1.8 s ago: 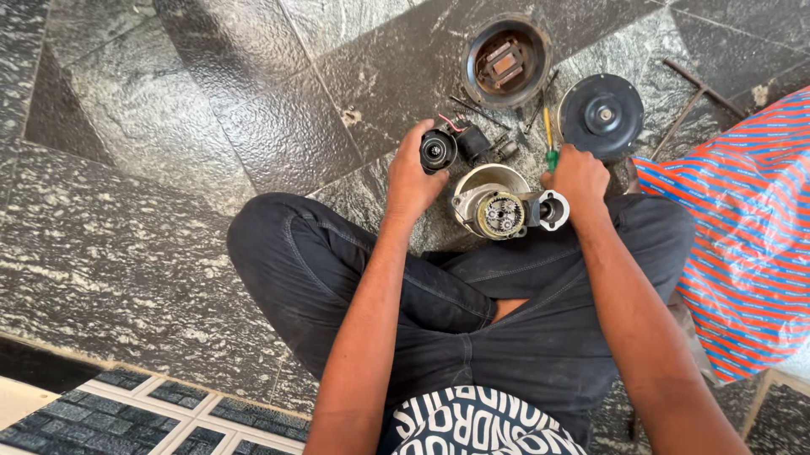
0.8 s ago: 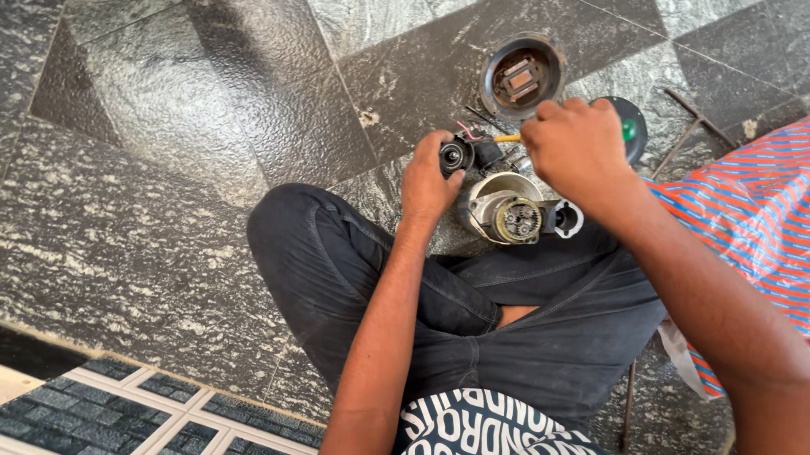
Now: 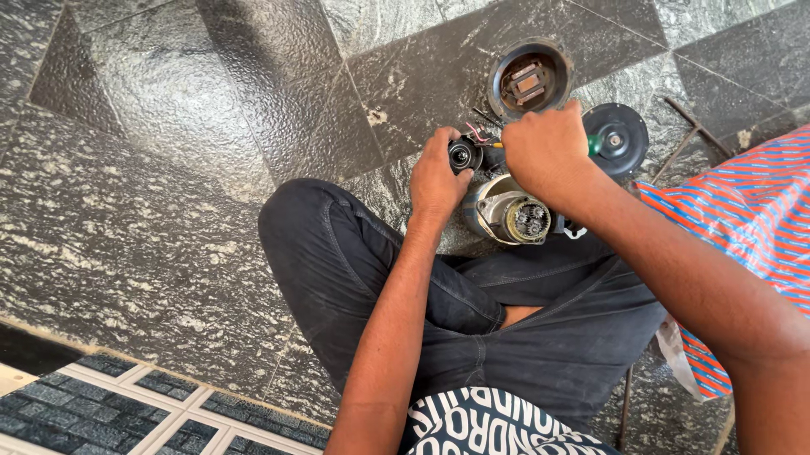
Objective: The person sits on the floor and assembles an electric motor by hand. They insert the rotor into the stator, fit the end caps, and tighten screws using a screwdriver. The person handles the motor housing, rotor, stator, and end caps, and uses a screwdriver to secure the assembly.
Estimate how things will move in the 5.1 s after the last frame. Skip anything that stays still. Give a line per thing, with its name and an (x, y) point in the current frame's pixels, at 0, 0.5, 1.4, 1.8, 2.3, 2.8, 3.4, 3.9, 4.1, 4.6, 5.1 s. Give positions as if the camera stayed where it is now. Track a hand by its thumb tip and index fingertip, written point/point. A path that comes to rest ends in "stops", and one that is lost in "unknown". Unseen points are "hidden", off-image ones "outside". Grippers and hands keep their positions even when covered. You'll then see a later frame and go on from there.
screwdriver with green handle and yellow shaft: (513, 145) (506, 142) (531, 142) (529, 142) (533, 141) (519, 153) (526, 145) (528, 150) stops
black cylindrical motor body with rotor and wired solenoid: (464, 158) (465, 156) (467, 157) (470, 156) (467, 156) (465, 157) (466, 159) (473, 155) (477, 157) (486, 158) (488, 157)
left hand: (470, 174)/(453, 136) (472, 173)/(454, 135) (471, 175)/(455, 137) (471, 176)/(455, 137) (471, 175)/(455, 136) (472, 175)/(455, 136) (472, 175)/(456, 137) (472, 177)/(467, 134) (469, 180)/(473, 140) (468, 180)/(468, 139) (455, 184)/(468, 136)
right hand: (522, 148)/(525, 153) (514, 144)/(518, 148) (535, 141)/(536, 136) (527, 143)/(532, 138) (520, 142)/(521, 145) (504, 156)/(507, 161) (524, 143)/(533, 137) (528, 150)/(538, 155) (527, 152)/(537, 149) (519, 152)/(530, 151) (518, 151)/(528, 148)

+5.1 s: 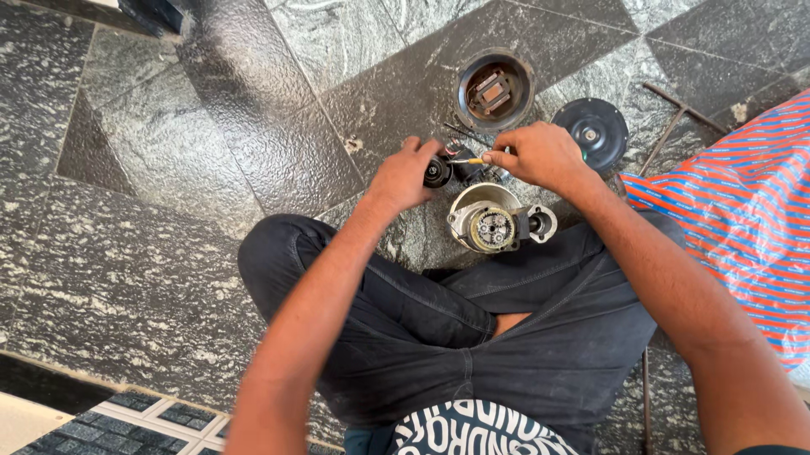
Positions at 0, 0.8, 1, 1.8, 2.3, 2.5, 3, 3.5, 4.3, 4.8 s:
screwdriver with green handle and yellow shaft: (482, 161) (472, 159) (473, 159) (528, 174) (528, 179) (531, 184) stops
round dark metal end cap: (434, 171) (434, 174) (435, 174) (442, 189) (510, 260) (509, 254) (536, 286) (515, 238) (495, 230) (495, 229)
left hand: (432, 198)/(437, 151) (425, 194)/(431, 162) (429, 169)/(426, 162) (466, 175)/(460, 174) (496, 279)/(509, 281) (497, 270)/(506, 274) (517, 290)/(528, 299) (464, 203)/(465, 192) (468, 257)/(481, 202) (469, 260)/(486, 202)
right hand: (485, 159)/(497, 155) (474, 157)/(487, 153) (476, 155)/(490, 154) (532, 182)/(542, 177) (529, 188)/(538, 180) (574, 170)/(588, 155) (534, 324)/(522, 248) (490, 255)/(523, 216) (467, 249)/(508, 208) (474, 248)/(508, 212)

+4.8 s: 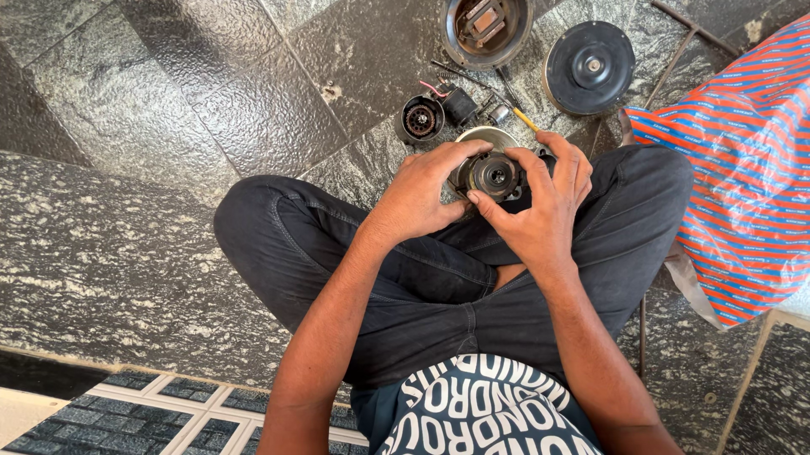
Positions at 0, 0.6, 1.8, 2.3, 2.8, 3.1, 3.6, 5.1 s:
left hand: (467, 210)/(484, 145) (470, 210)/(486, 145) (476, 211)/(489, 144) (497, 214)/(503, 154) stops
right hand: (472, 197)/(509, 155) (468, 196)/(511, 158) (486, 201)/(552, 142) (564, 174)/(554, 150) (543, 165)/(538, 158) stops

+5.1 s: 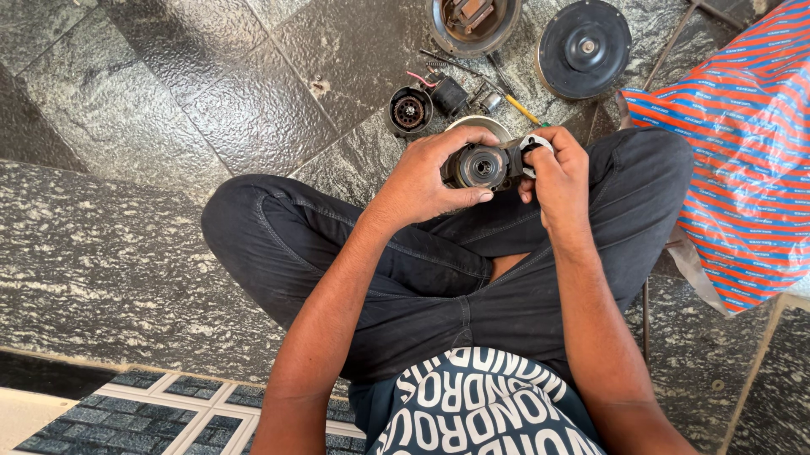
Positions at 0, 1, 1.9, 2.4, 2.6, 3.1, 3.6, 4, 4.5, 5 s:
right hand: (535, 149)/(527, 144) (533, 150)/(526, 143) (532, 150)/(525, 144) (531, 150)/(525, 144) (533, 149)/(523, 140) (514, 176)/(509, 144) (510, 178)/(508, 144) (510, 177)/(515, 133) (512, 177)/(516, 132) (530, 173)/(539, 110)

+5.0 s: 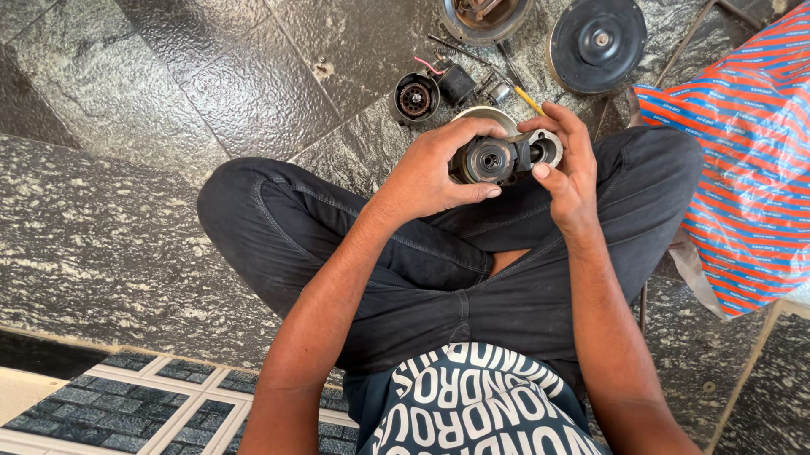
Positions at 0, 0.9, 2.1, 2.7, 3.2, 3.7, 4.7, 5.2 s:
left hand: (496, 196)/(501, 132) (499, 198)/(502, 133) (478, 171)/(462, 131) (471, 144)/(465, 161) (471, 137)/(478, 150) (476, 147)/(467, 164) (480, 149)/(467, 149) (480, 147)/(467, 143)
right hand: (536, 167)/(548, 104) (539, 161)/(546, 108) (503, 195)/(501, 134) (480, 193)/(485, 133) (477, 187)/(510, 109) (472, 204)/(496, 131) (474, 165)/(526, 157) (474, 199)/(512, 138)

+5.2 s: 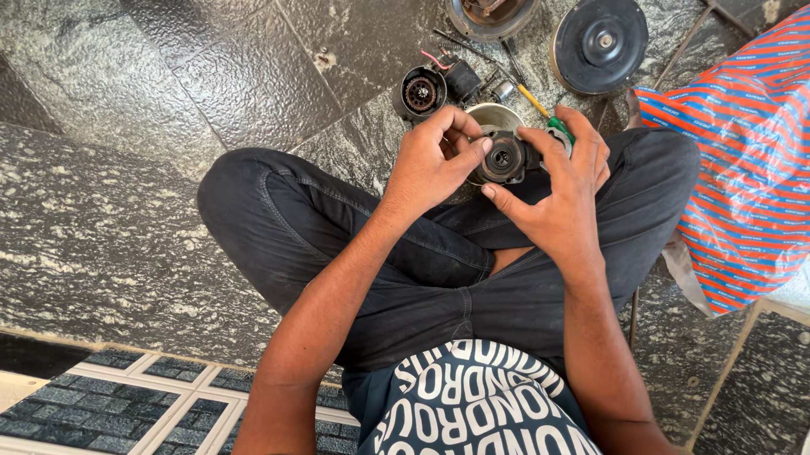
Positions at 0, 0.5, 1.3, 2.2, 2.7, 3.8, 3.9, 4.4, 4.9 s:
black cylindrical motor body with rotor and wired solenoid: (423, 92) (423, 92) (423, 92) (423, 92) (422, 87) (416, 84) (417, 84) (409, 76) (450, 42)
left hand: (488, 143)/(474, 138) (480, 140)/(482, 136) (479, 143)/(480, 134) (419, 104)/(381, 55) (429, 118)/(404, 63) (427, 116)/(401, 64) (428, 118)/(403, 64) (426, 112)/(398, 61) (475, 93)/(446, 4)
right hand: (481, 195)/(522, 134) (479, 189)/(514, 143) (477, 187)/(517, 141) (626, 141)/(616, 109) (614, 139)/(597, 116) (585, 125)/(587, 112) (572, 111)/(574, 98) (437, 103)/(417, 42) (504, 46)/(497, 3)

